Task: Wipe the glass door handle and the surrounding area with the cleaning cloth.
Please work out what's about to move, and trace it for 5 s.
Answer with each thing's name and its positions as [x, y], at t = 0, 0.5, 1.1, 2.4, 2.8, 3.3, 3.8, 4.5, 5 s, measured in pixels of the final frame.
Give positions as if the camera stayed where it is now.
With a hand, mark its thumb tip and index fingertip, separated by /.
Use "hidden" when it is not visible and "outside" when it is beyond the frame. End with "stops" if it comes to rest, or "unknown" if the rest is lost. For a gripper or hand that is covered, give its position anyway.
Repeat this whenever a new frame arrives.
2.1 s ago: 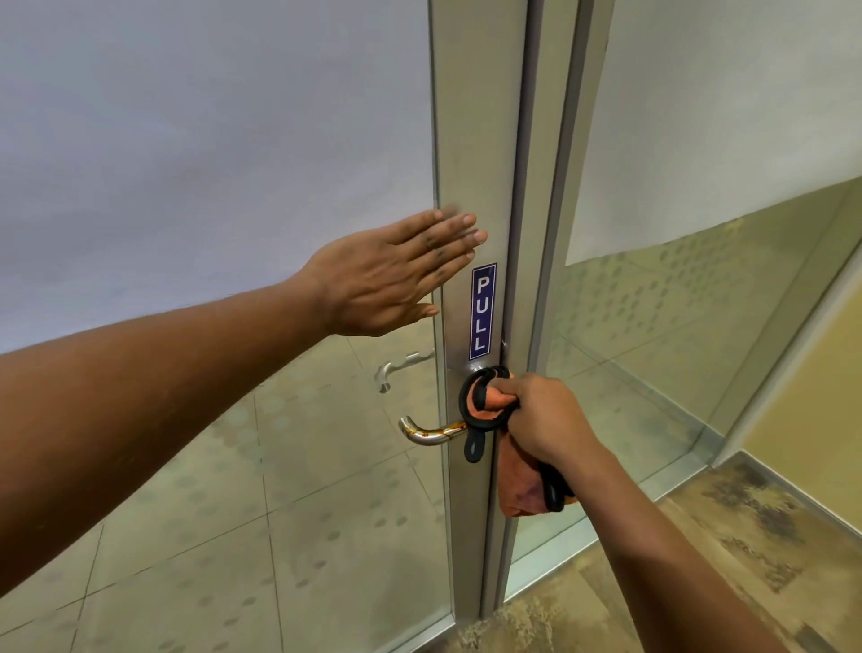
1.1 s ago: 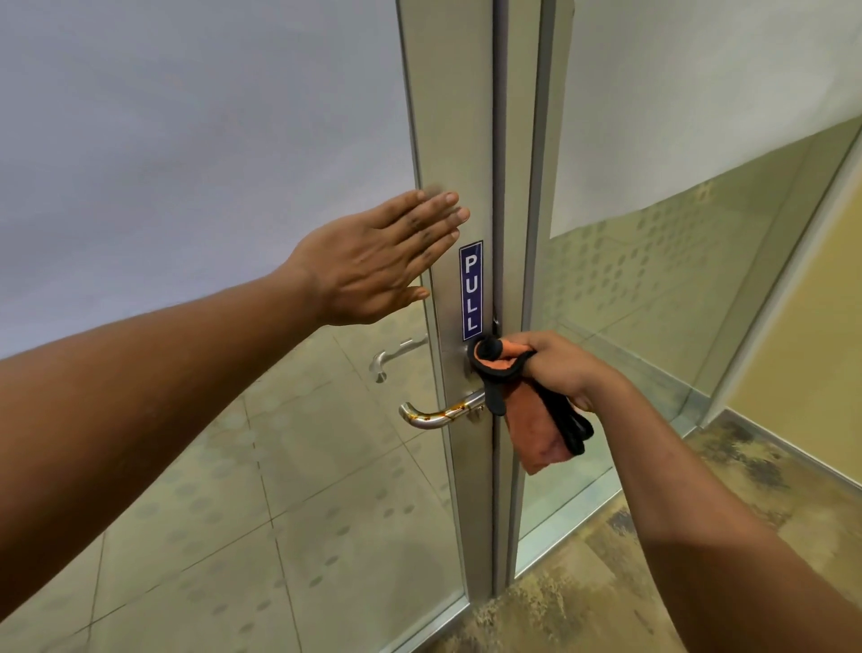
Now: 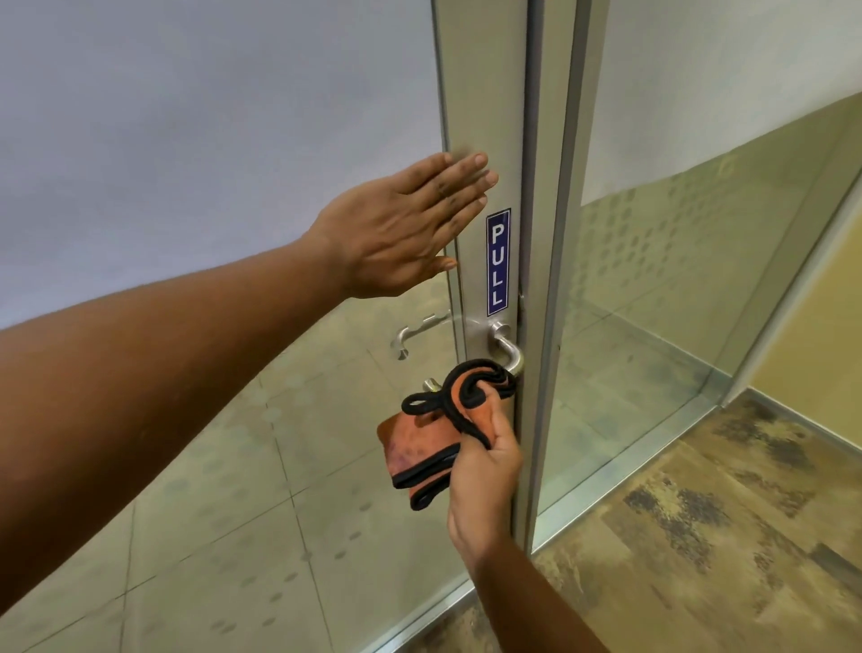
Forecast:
orange cleaning cloth with black trim: [439, 431] [505, 432] [432, 423] [463, 384] [425, 400] [435, 380] [524, 408] [457, 474] [442, 442]
right hand: [451, 443]/[469, 382] [525, 411]/[526, 370] [441, 406]/[433, 347] [484, 382]/[453, 353] [450, 408]/[437, 380] [437, 367]/[425, 349] [437, 412]/[433, 402] [471, 446]/[467, 417] [449, 395]/[430, 396]

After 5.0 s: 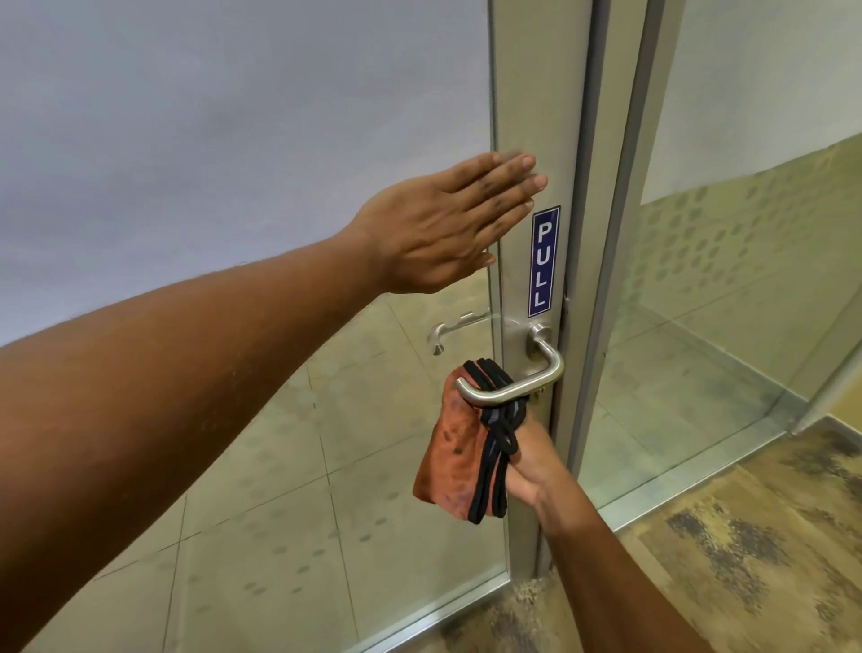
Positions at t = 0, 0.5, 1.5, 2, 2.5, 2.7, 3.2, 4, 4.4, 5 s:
orange cleaning cloth with black trim: [470, 442] [466, 441] [552, 444] [480, 462] [517, 464] [573, 473] [515, 401] [499, 431] [500, 436] [520, 458]
right hand: [481, 395]/[462, 394] [477, 397]/[459, 394] [538, 376]/[515, 378] [457, 390]/[456, 402] [498, 394]/[476, 384] [569, 424]/[553, 394] [523, 416]/[523, 383] [510, 429]/[514, 412] [529, 405]/[533, 386] [523, 480]/[537, 410]

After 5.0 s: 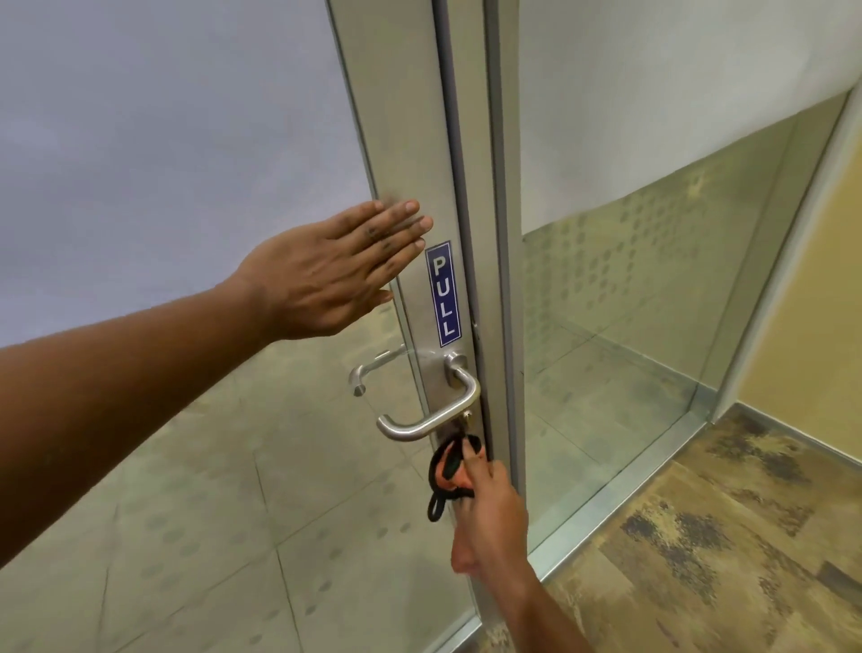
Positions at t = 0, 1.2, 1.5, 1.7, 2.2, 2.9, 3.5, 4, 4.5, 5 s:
orange cleaning cloth with black trim: [457, 487] [487, 377] [523, 434] [544, 444] [523, 420] [515, 413] [527, 470] [521, 364] [489, 451] [469, 458]
right hand: [462, 510]/[467, 436] [512, 387]/[481, 348] [531, 413]/[505, 380] [557, 422]/[535, 395] [543, 407]/[532, 361] [533, 405]/[530, 361] [538, 437]/[531, 424] [534, 355]/[527, 320] [499, 427]/[481, 395] [477, 433]/[469, 430]

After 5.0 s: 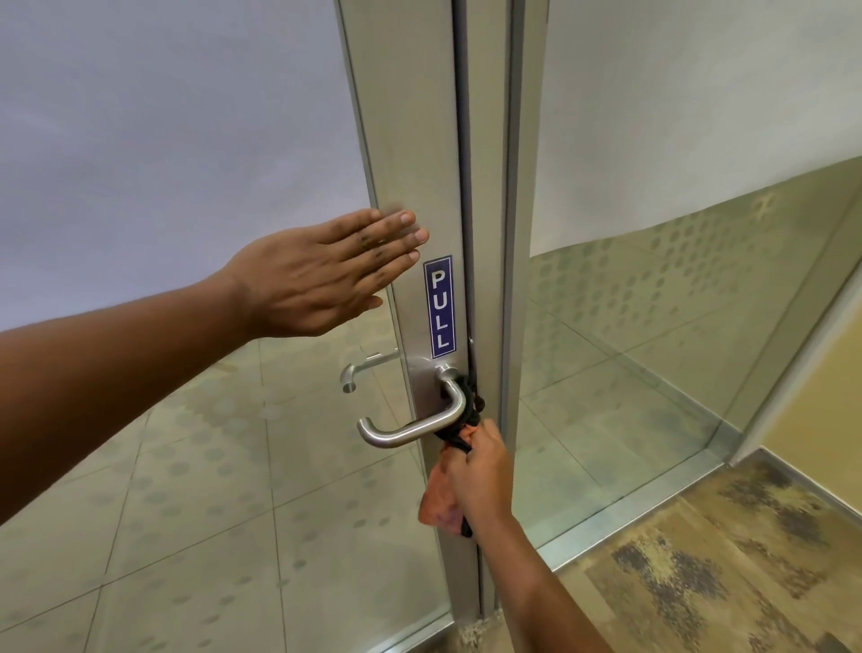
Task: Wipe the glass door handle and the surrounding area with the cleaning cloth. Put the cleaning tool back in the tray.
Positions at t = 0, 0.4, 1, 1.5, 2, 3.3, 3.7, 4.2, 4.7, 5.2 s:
orange cleaning cloth with black trim: [446, 471] [423, 451] [495, 482] [562, 438] [626, 432] hidden hidden hidden hidden hidden
left hand: [381, 295]/[416, 236] [382, 297]/[417, 238] [387, 293]/[417, 231] [433, 291]/[439, 210] [608, 360]/[556, 275] unknown
right hand: [459, 448]/[451, 444] [439, 465]/[435, 438] [508, 485]/[497, 420] [564, 393]/[559, 376] [675, 379]/[623, 376] unknown

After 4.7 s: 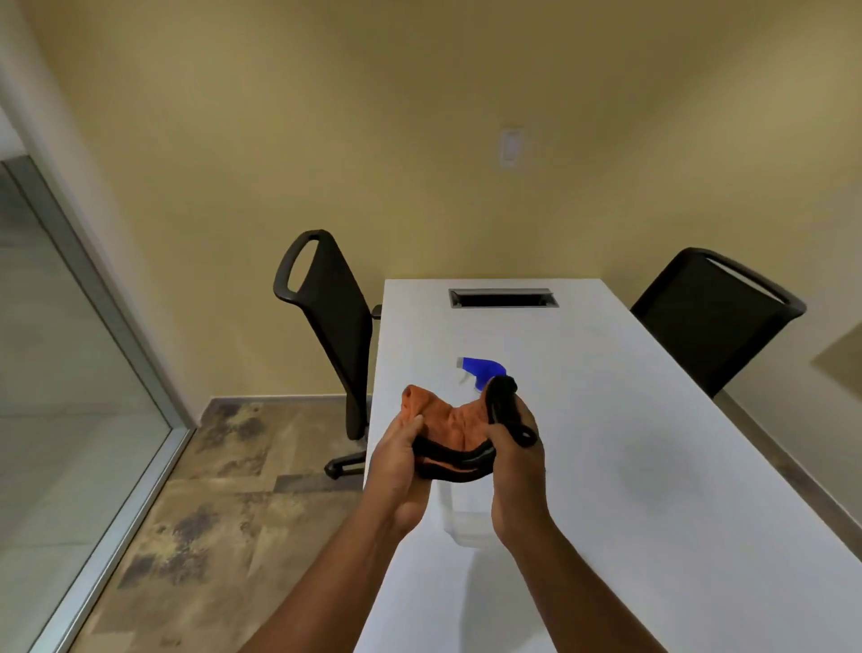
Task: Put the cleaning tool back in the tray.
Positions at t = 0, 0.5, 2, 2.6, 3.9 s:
orange cleaning cloth with black trim: [458, 431] [453, 406] [482, 457] [473, 474] [472, 481]
left hand: [416, 415]/[429, 408] [435, 382]/[464, 384] [479, 431]/[474, 424] [459, 447]/[449, 422] [468, 475]/[461, 451]
right hand: [485, 428]/[498, 393] [456, 420]/[480, 368] [503, 440]/[494, 447] [494, 459]/[493, 463] [475, 467]/[487, 460]

